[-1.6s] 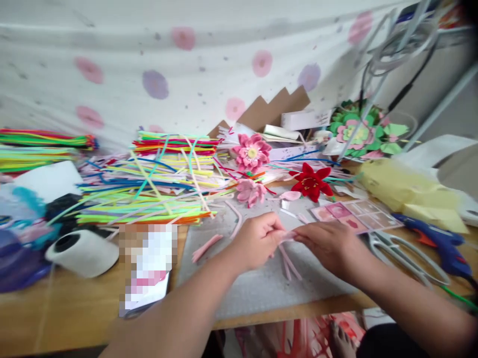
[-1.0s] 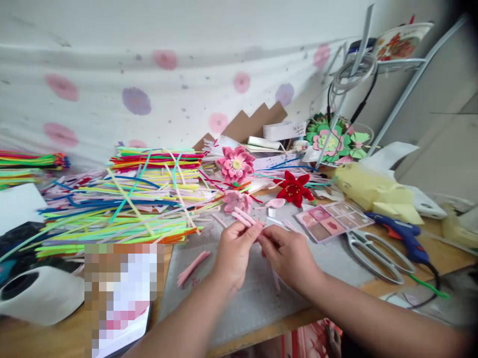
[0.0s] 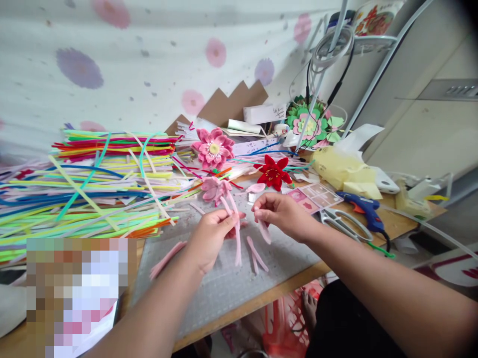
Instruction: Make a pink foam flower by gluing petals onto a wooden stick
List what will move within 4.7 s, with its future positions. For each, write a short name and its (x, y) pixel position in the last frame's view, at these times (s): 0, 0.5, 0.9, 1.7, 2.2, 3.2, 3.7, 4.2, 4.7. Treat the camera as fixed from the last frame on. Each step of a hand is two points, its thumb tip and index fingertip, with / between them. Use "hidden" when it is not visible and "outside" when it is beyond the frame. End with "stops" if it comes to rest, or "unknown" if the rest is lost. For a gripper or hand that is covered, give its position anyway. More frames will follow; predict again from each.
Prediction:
bunch of pale pink pipe cleaners: (235, 221) (242, 235) (244, 237) (235, 229) (228, 223) (216, 214) (228, 217) (242, 232) (242, 231)
short pale pink pipe cleaner: (263, 228) (257, 213) (238, 215) hidden hidden hidden hidden hidden hidden
short pale pink pipe cleaner: (255, 255) (255, 255) (255, 255) (255, 255) (255, 255) (255, 255) (262, 212) (249, 202) (243, 193)
left hand: (243, 214)/(246, 217) (251, 220)/(246, 225) (253, 222)/(247, 223) (237, 210)/(235, 218) (230, 207)/(224, 214) (225, 201)/(227, 207) (234, 209)/(238, 216) (248, 218)/(251, 229) (247, 219)/(249, 230)
right hand: (251, 214)/(256, 215) (256, 203)/(263, 205) (248, 225)/(238, 221) (238, 231)/(229, 217) (242, 229)/(247, 241) (247, 229)/(253, 239) (255, 209)/(254, 210) (252, 199)/(255, 199) (247, 200)/(245, 192)

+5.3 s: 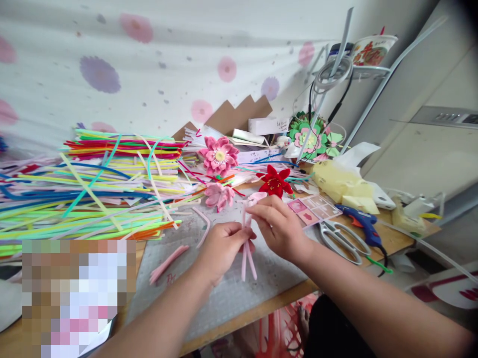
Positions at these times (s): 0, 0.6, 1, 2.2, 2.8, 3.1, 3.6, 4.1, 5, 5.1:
bunch of pale pink pipe cleaners: (246, 237) (243, 231) (244, 235) (246, 245) (236, 237) (229, 238) (232, 232) (232, 217) (240, 220) (238, 219)
left hand: (255, 227)/(254, 242) (250, 222)/(252, 233) (250, 225)/(250, 237) (252, 234)/(247, 231) (244, 217)/(243, 223) (239, 215)/(240, 224) (237, 211)/(237, 223) (231, 208)/(234, 218) (248, 220)/(251, 220) (247, 220)/(250, 220)
right hand: (258, 217)/(244, 213) (252, 219)/(248, 227) (250, 223)/(249, 236) (250, 239)/(257, 254) (249, 233)/(238, 233) (246, 240)/(238, 244) (238, 246)/(242, 263) (229, 235)/(231, 252) (236, 231)/(244, 246) (237, 231)/(245, 246)

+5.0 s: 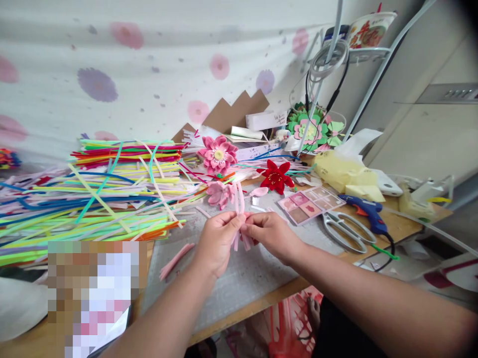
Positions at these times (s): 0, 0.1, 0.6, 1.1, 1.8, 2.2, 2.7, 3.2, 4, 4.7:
bunch of pale pink pipe cleaners: (240, 216) (238, 215) (237, 216) (235, 214) (225, 211) (251, 218) (249, 228) (252, 232) (259, 241) outside
left hand: (248, 215)/(251, 215) (247, 215)/(250, 215) (243, 212)/(247, 215) (241, 213)/(243, 215) (231, 206)/(233, 214) (257, 222)/(254, 236) (257, 225)/(257, 233) (258, 226)/(260, 241) (259, 241)/(264, 245) outside
right hand: (237, 226)/(245, 240) (238, 226)/(246, 240) (245, 232)/(244, 240) (241, 226)/(244, 237) (250, 241)/(251, 247) (249, 217)/(252, 225) (254, 219)/(258, 223) (261, 229)/(252, 235) (259, 238)/(263, 242) outside

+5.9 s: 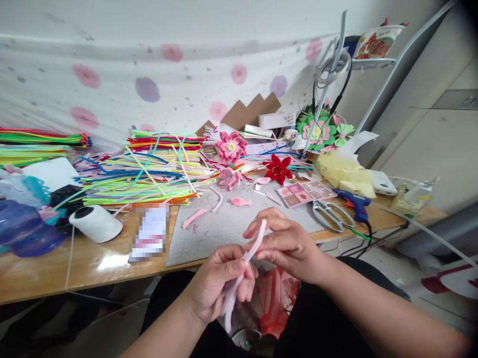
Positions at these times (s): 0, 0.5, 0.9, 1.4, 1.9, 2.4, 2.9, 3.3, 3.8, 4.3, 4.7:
bunch of pale pink pipe cleaners: (243, 266) (248, 264) (238, 261) (247, 280) (248, 259) (248, 273) (240, 244) (234, 242) (244, 242) (251, 245) (247, 252)
left hand: (246, 261)/(249, 277) (249, 272)/(244, 288) (244, 259)/(237, 278) (253, 280)/(244, 292) (250, 249)/(246, 267) (255, 263)/(247, 282) (241, 237)/(245, 241) (238, 233)/(242, 244) (249, 235)/(251, 238) (261, 247)/(260, 263) (254, 264)/(254, 267)
right hand: (260, 259)/(249, 254) (251, 271)/(253, 278) (250, 240)/(243, 239) (248, 280)/(251, 285) (258, 242)/(252, 242) (259, 261)/(258, 267) (256, 250)/(254, 254) (262, 265)/(259, 272) (252, 250)/(250, 249) (260, 237)/(259, 248) (258, 252)/(262, 256)

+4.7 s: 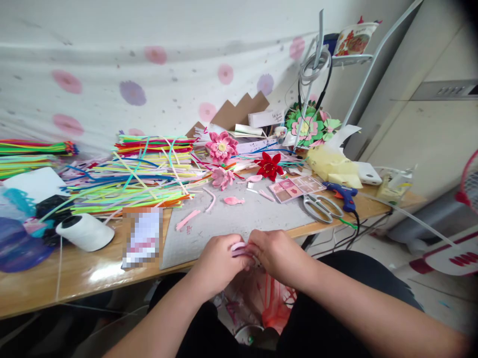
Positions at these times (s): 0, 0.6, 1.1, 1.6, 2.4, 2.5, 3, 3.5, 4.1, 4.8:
bunch of pale pink pipe cleaners: (239, 249) (237, 237) (242, 223) (245, 235) (261, 221) (260, 207) (270, 186) (273, 201) (273, 208) (268, 206)
left hand: (246, 260)/(246, 262) (247, 248)/(243, 248) (246, 227)/(250, 233) (245, 234)/(247, 241) (267, 221)/(267, 224) (266, 206)/(267, 208) (278, 185)/(277, 188) (281, 203)/(279, 209) (281, 203)/(280, 212) (277, 199)/(277, 209)
right hand: (249, 247)/(254, 251) (248, 241)/(250, 254) (249, 225)/(252, 246) (248, 237)/(251, 235) (265, 217)/(266, 219) (267, 205)/(271, 208) (271, 181)/(277, 184) (278, 203)/(264, 190) (279, 208)/(275, 206) (277, 203)/(275, 206)

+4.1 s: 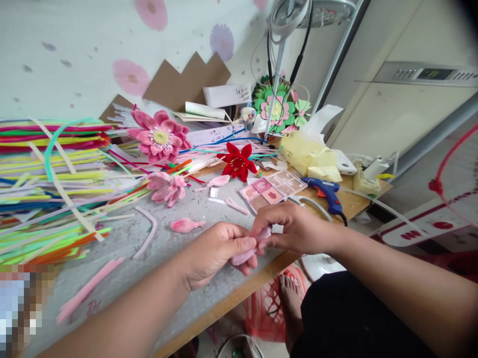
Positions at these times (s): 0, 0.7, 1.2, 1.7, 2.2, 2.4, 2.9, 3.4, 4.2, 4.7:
bunch of pale pink pipe cleaners: (249, 249) (241, 246) (244, 220) (251, 233) (251, 220) (244, 227) (263, 243) (266, 248) (255, 225) (256, 241)
left hand: (261, 241)/(262, 255) (255, 233)/(256, 249) (240, 214)/(238, 231) (255, 234)/(253, 248) (252, 225)/(248, 239) (248, 226)/(243, 244) (258, 248)/(250, 269) (263, 249)/(257, 266) (256, 229)/(253, 244) (259, 244)/(255, 265)
right hand: (259, 248)/(253, 244) (255, 239)/(252, 241) (261, 219)/(261, 221) (253, 232)/(251, 235) (259, 226)/(252, 227) (251, 229)/(252, 233) (254, 235)/(256, 240) (267, 228)/(272, 233) (265, 218)/(264, 220) (260, 236)/(265, 250)

